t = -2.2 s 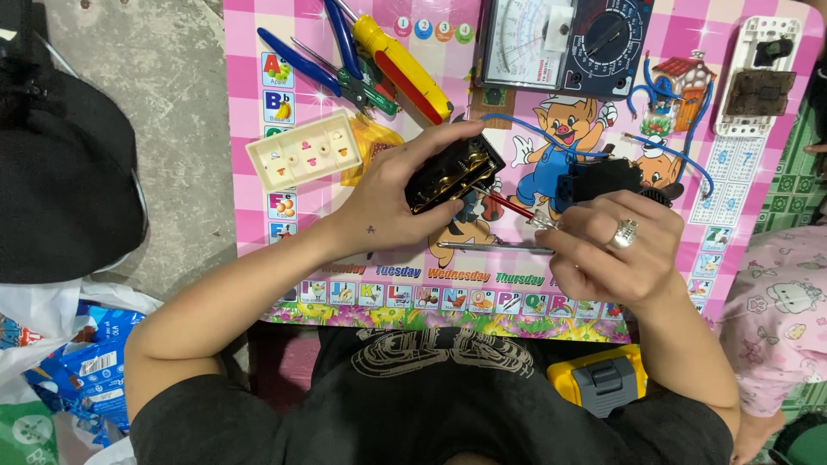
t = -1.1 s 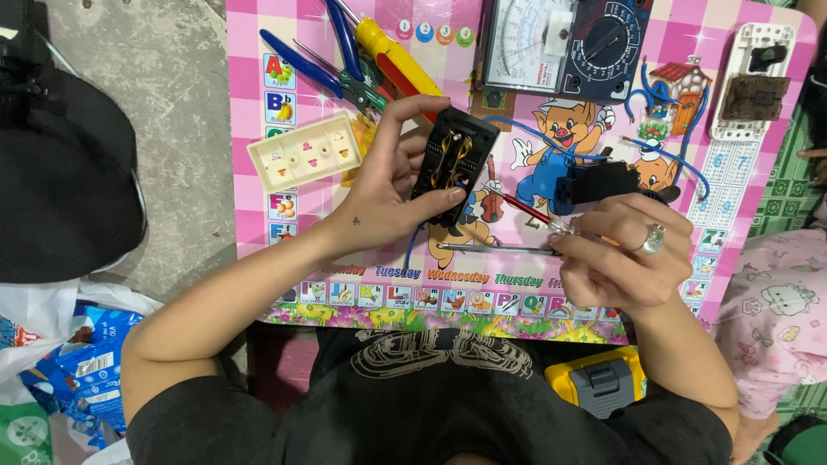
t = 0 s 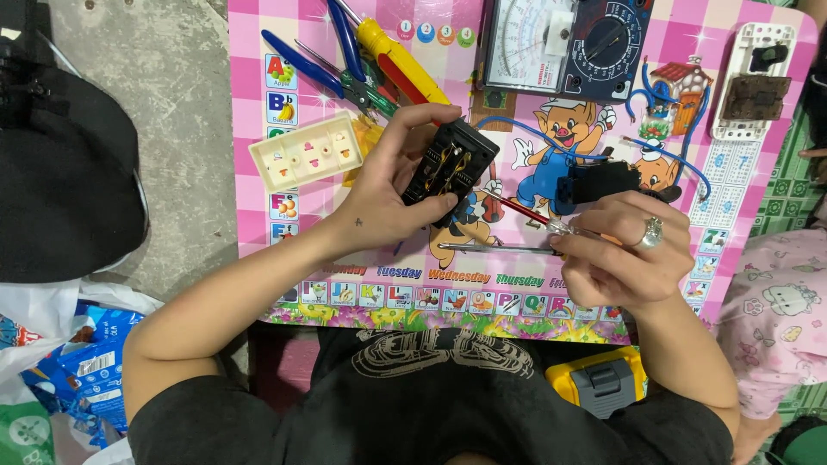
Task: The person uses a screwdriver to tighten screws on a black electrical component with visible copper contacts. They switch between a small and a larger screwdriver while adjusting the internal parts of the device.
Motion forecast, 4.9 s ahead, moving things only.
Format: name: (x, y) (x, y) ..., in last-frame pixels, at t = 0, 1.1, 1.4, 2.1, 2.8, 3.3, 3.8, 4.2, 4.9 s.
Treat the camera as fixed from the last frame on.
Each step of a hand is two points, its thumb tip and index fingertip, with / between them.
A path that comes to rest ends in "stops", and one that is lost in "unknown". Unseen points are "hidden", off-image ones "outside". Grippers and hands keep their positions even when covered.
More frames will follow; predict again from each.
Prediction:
black socket block with copper contacts: (451, 169) (449, 163) (458, 172) (465, 178) (470, 174) (479, 169) (486, 164) (487, 165) (482, 147)
small clear and red tester screwdriver: (556, 225) (558, 233) (556, 223) (565, 226) (567, 238) (581, 226) (591, 227) (609, 229) (608, 222)
left hand: (459, 192)/(453, 120) (460, 183)/(444, 100) (471, 214)/(463, 100) (471, 229)/(480, 128) (474, 221)/(482, 129) (468, 212)/(483, 133) (453, 186)/(470, 148) (442, 180)/(471, 147) (463, 176)/(466, 137)
right hand: (583, 236)/(555, 240) (582, 245)/(561, 249) (579, 234)/(553, 238) (575, 248)/(592, 231) (602, 273)/(599, 245) (614, 262)/(615, 242) (622, 269)/(622, 243) (650, 255)/(647, 235) (639, 258)/(643, 233)

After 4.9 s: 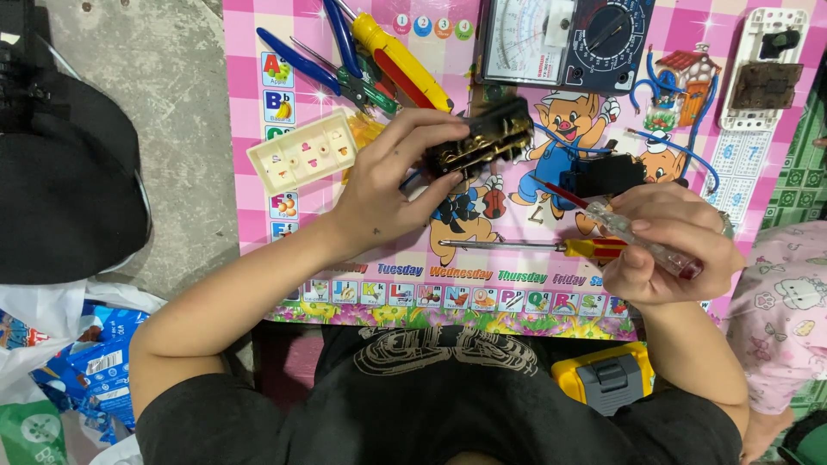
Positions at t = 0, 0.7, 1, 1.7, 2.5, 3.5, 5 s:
black socket block with copper contacts: (478, 142) (498, 172) (495, 174) (494, 164) stops
small clear and red tester screwdriver: (609, 217) (596, 215) (591, 225) (550, 242) (547, 244) (547, 217) (550, 197)
left hand: (460, 172)/(462, 132) (447, 191)/(474, 169) (437, 173)/(467, 168) (452, 174)/(461, 163) (448, 170)/(466, 155) (451, 176)/(468, 164) (457, 183)/(474, 163)
right hand: (640, 253)/(645, 228) (623, 240)/(633, 218) (616, 246)/(623, 220) (552, 267)/(564, 256) (555, 282)/(567, 254) (567, 223)/(578, 209) (579, 180)/(584, 187)

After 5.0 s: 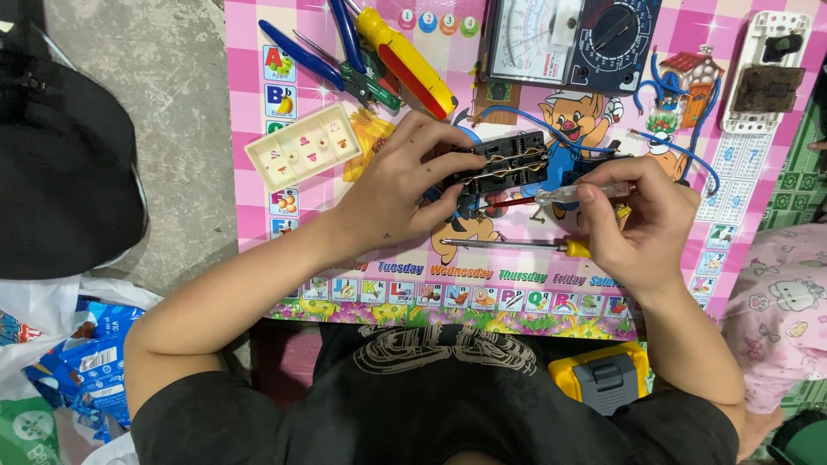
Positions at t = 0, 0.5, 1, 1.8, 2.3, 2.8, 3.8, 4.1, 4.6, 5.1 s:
black socket block with copper contacts: (499, 165) (498, 166) (497, 167) (497, 166) (497, 166) (498, 170) (482, 147) (473, 167) (498, 183) (486, 183)
small clear and red tester screwdriver: (556, 196) (555, 214) (523, 256) (503, 268) (496, 272) (491, 270) (545, 242) (576, 195) (626, 179) (687, 170)
left hand: (463, 180)/(481, 161) (463, 180)/(481, 162) (461, 179)/(479, 161) (460, 179)/(478, 162) (462, 180)/(477, 163) (462, 181)/(476, 169) (427, 169)/(441, 139) (419, 184)/(438, 149) (462, 194)/(478, 170) (443, 190)/(470, 157)
right hand: (586, 179)/(590, 186) (586, 209)/(592, 207) (519, 280)/(562, 296) (493, 332)/(507, 322) (488, 341)/(488, 334) (482, 328)/(477, 323) (550, 283)/(523, 274) (592, 219)/(564, 219) (642, 177)/(636, 185) (730, 166)/(768, 160)

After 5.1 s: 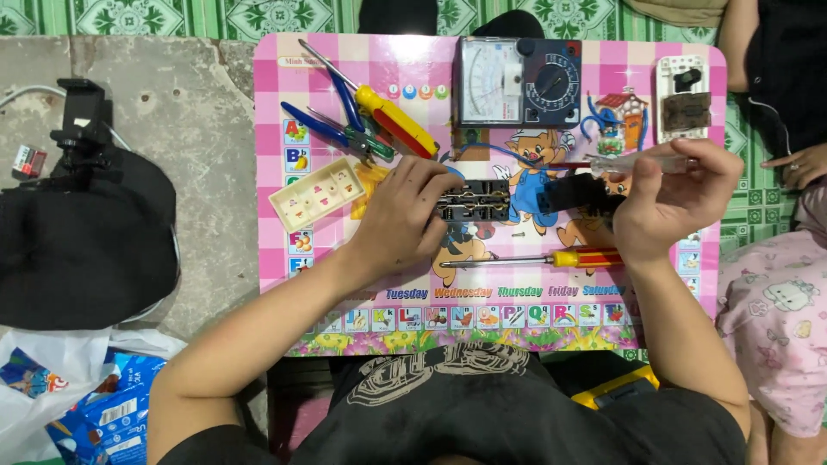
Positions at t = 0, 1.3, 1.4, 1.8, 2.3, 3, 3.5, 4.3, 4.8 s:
black socket block with copper contacts: (470, 201) (468, 210) (469, 207) (468, 206) (467, 205) (462, 202) (464, 202) (462, 219) (473, 225)
small clear and red tester screwdriver: (620, 163) (601, 252) (607, 260) (491, 264) (464, 287) (499, 284) stops
black plastic switch module: (574, 192) (574, 192) (574, 192) (574, 192) (574, 192) (568, 189) (550, 196) (513, 220) (493, 245)
left hand: (435, 212)/(454, 182) (454, 223)/(466, 194) (454, 222)/(465, 193) (449, 222)/(467, 195) (450, 221)/(467, 192) (464, 219)/(456, 177) (463, 216)/(457, 179) (455, 230)/(473, 197) (479, 267)/(483, 229)
right hand: (652, 156)/(680, 149) (596, 281)/(599, 248) (587, 281)/(592, 251) (493, 270)/(489, 259) (473, 299)/(474, 291) (575, 201)/(562, 161) (560, 205)/(538, 177) (526, 227)/(514, 224) (504, 260)/(493, 271)

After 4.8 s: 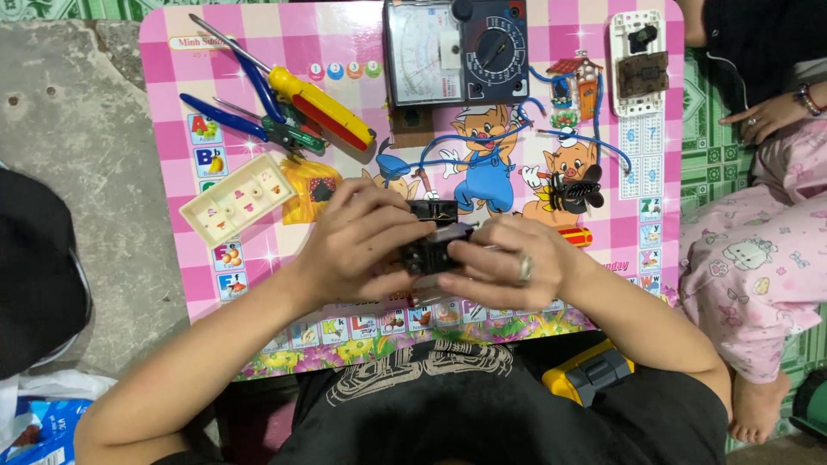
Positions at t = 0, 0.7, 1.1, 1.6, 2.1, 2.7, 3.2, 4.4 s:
black plastic switch module: (437, 249) (335, 194) (335, 200) (344, 223) (357, 228) stops
long screwdriver with yellow and red handle: (572, 238) (490, 252) (505, 233) (497, 202) (495, 214) (493, 202) (478, 201) (456, 208)
left hand: (426, 273)/(427, 230) (311, 191)/(346, 148) (308, 186)/(344, 141) (327, 196)/(367, 184) (348, 223)/(370, 190) (378, 239)/(377, 204) (373, 229)/(373, 196) (377, 235)/(386, 200)
right hand: (452, 264)/(438, 280) (489, 257)/(493, 243) (514, 222)/(503, 217) (510, 204)/(508, 197) (501, 211)/(501, 213) (501, 189)/(500, 201) (483, 197)/(483, 194) (468, 204)/(460, 204)

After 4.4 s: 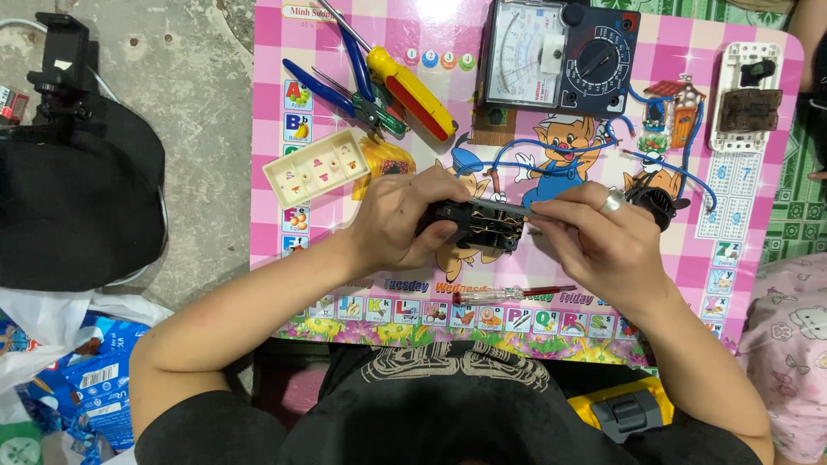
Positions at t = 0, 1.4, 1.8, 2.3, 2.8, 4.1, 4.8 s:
black plastic switch module: (443, 217) (440, 185) (443, 199) (443, 206) (460, 217) (470, 224) (465, 188)
long screwdriver with yellow and red handle: (530, 213) (536, 214) (539, 211) (526, 216) (528, 217) (587, 231) (589, 234)
left hand: (452, 225)/(464, 193) (463, 214)/(457, 135) (463, 203)/(463, 162) (473, 203)/(459, 187) (472, 223)/(470, 215) (470, 233)/(479, 208) (485, 232)/(487, 161)
right hand: (540, 212)/(533, 210) (547, 217)/(536, 215) (554, 213)/(542, 208) (539, 224)/(529, 219) (539, 223)/(526, 214) (544, 212)/(549, 217) (537, 236)/(534, 215)

